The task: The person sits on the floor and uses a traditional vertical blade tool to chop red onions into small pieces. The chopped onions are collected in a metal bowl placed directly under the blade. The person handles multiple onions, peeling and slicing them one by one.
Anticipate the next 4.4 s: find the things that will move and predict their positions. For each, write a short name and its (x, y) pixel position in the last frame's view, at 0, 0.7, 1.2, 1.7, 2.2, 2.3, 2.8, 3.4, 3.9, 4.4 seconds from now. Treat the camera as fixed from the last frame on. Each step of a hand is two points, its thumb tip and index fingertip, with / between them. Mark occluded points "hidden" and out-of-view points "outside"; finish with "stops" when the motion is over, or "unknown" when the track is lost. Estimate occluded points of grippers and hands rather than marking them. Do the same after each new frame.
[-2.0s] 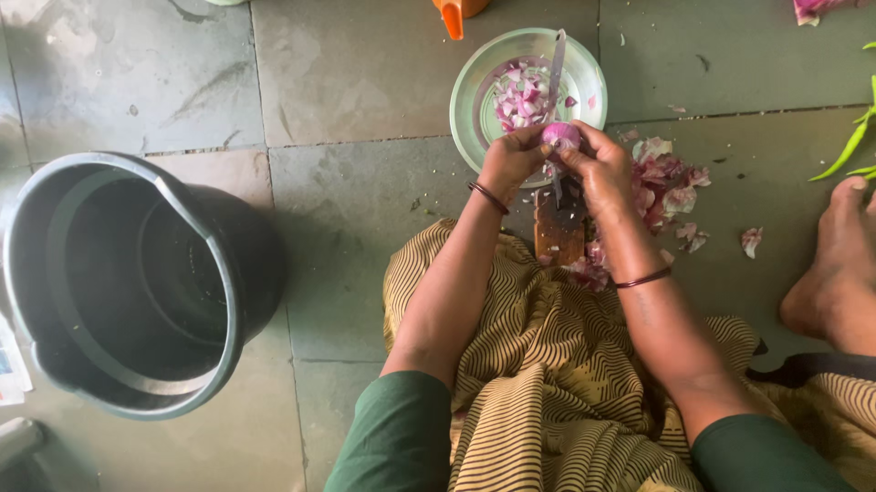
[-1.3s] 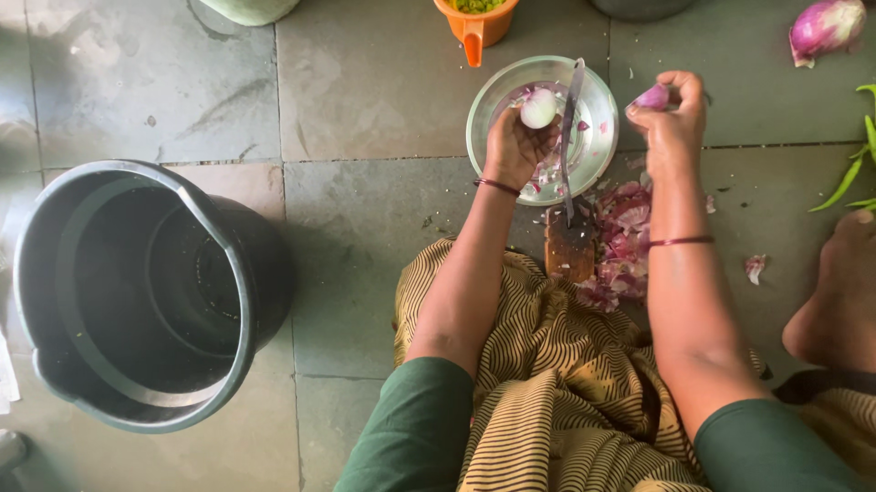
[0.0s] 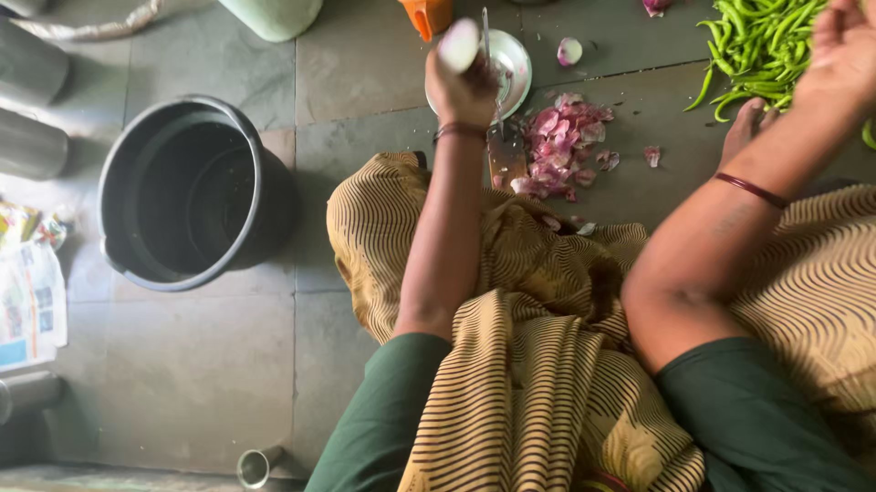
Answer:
peeled red onion half: (458, 45) (476, 30) (482, 61) (547, 23) outside outside outside outside (701, 2) hidden
left hand: (438, 42)/(461, 36) (453, 34)/(474, 22) (459, 54)/(482, 55) (517, 41)/(513, 13) (410, 68)/(404, 56) (446, 97)/(441, 78) (467, 163)/(489, 145) (454, 167)/(460, 140) (452, 179)/(454, 147) (453, 119)/(437, 94)
right hand: outside outside outside (564, 1)/outside outside outside outside outside (704, 20)/(702, 12) (489, 116)/(485, 113)

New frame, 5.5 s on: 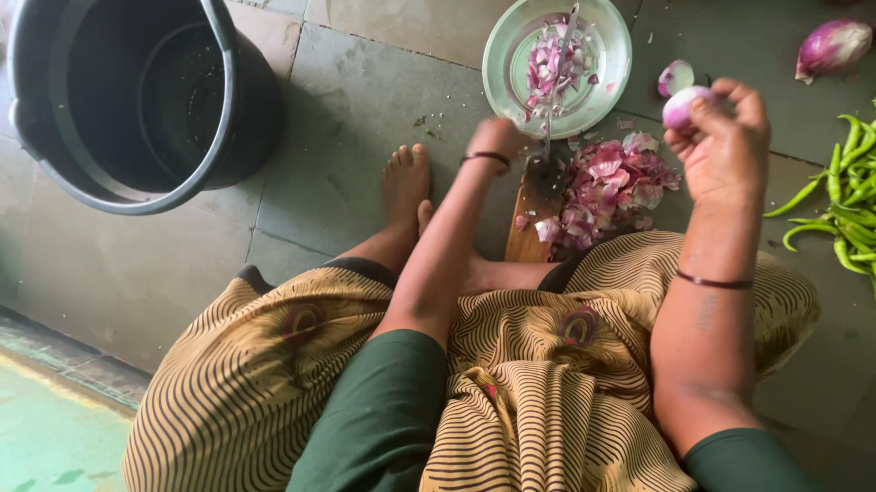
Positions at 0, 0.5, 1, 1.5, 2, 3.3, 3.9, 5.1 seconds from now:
peeled red onion half: (687, 109) (642, 120) (637, 127) (610, 113) (579, 121) (577, 99) (571, 109) (584, 97)
round metal bowl: (557, 67) (573, 65) (592, 71) (590, 80) (566, 79) stops
left hand: (532, 140)/(512, 133) (534, 118)/(529, 123) (542, 124)/(538, 126) (546, 137)/(541, 136) (536, 138)/(523, 158) (572, 108)/(570, 89) (570, 108)/(565, 99) (567, 107)/(563, 91)
right hand: (701, 101)/(716, 84) (658, 112)/(667, 101) (644, 120)/(651, 105) (613, 115)/(624, 89) (580, 129)/(588, 101) (580, 101)/(582, 92) (578, 105)/(579, 97) (591, 104)/(598, 82)

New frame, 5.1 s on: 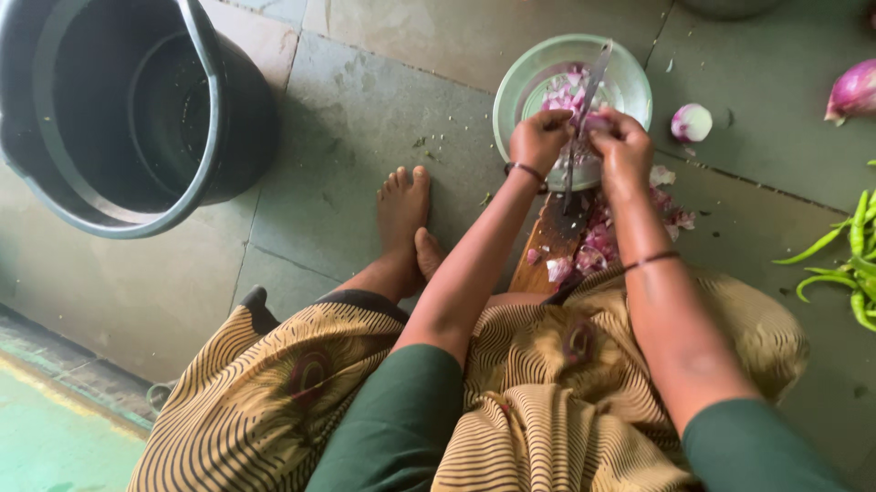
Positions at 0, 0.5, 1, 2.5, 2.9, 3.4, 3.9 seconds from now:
peeled red onion half: (586, 124) (582, 141) (580, 147) (586, 138) (584, 135) (592, 123) (582, 132)
left hand: (568, 134)/(564, 118) (574, 142)/(570, 143) (572, 150)/(569, 153) (577, 145)/(575, 141) (571, 140)/(570, 135) (570, 125)/(578, 98) (576, 136)/(571, 129)
right hand: (593, 132)/(599, 111) (586, 144)/(586, 129) (582, 152)/(585, 133) (588, 147)/(590, 128) (589, 142)/(592, 122) (605, 130)/(612, 102) (593, 138)/(595, 122)

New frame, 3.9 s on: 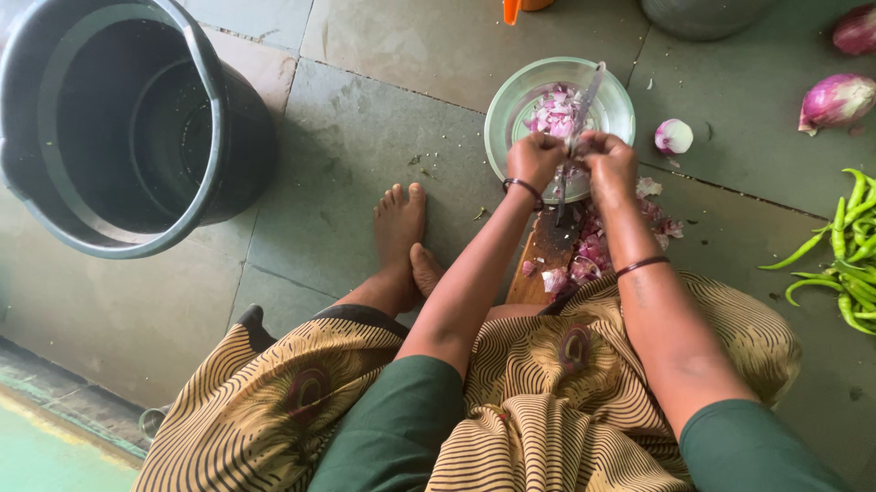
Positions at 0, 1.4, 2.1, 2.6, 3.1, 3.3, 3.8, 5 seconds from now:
peeled red onion half: (672, 137) (672, 137) (672, 137) (661, 133) (582, 145) (573, 152) (570, 142) (577, 152)
left hand: (565, 152)/(560, 145) (562, 153)/(559, 149) (535, 142)/(531, 131) (534, 149)/(535, 140) (565, 147)/(572, 154) (560, 158)/(564, 145) (565, 152)/(558, 134) (565, 163)/(562, 155)
right hand: (581, 153)/(582, 138) (571, 154)/(571, 149) (640, 119)/(639, 107) (655, 146)/(676, 116) (589, 154)/(603, 131) (576, 166)/(583, 138) (580, 150)/(582, 130) (575, 163)/(580, 138)

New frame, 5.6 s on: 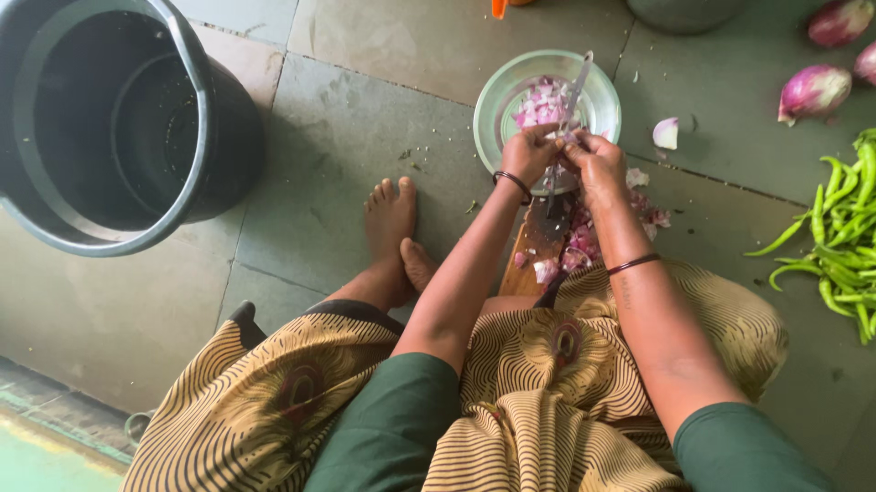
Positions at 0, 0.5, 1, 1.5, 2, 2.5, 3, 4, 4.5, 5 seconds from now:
left hand: (561, 144)/(558, 125) (552, 144)/(546, 129) (546, 140)/(542, 139) (548, 134)/(544, 148) (555, 144)/(554, 140) (557, 140)/(553, 126) (555, 141)/(548, 143) (546, 133)/(542, 122) (564, 143)/(557, 143) (554, 142)/(552, 149)

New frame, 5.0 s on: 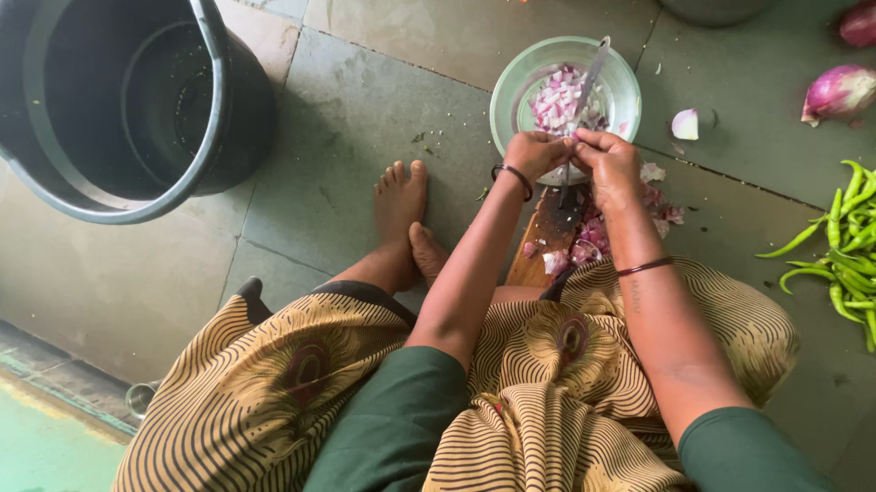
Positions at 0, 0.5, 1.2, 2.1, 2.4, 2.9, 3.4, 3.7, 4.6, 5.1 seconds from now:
peeled red onion quarter: (684, 124) (684, 124) (684, 124) (684, 124) (678, 135) (595, 143) (589, 142) (591, 134) (582, 133) (583, 131)
left hand: (569, 141)/(567, 148) (570, 132)/(565, 114) (567, 133)/(566, 124) (557, 130)/(557, 112) (532, 132)/(533, 120) (577, 142)/(577, 140) (577, 148)/(574, 135) (576, 137)/(567, 126) (575, 136)/(567, 133) (559, 123)/(557, 122)
right hand: (581, 144)/(580, 132) (598, 129)/(604, 108) (583, 138)/(583, 127) (602, 129)/(601, 119) (660, 142)/(675, 120) (599, 138)/(599, 128) (581, 150)/(587, 129) (587, 138)/(582, 134) (575, 143)/(578, 133) (588, 134)/(591, 124)

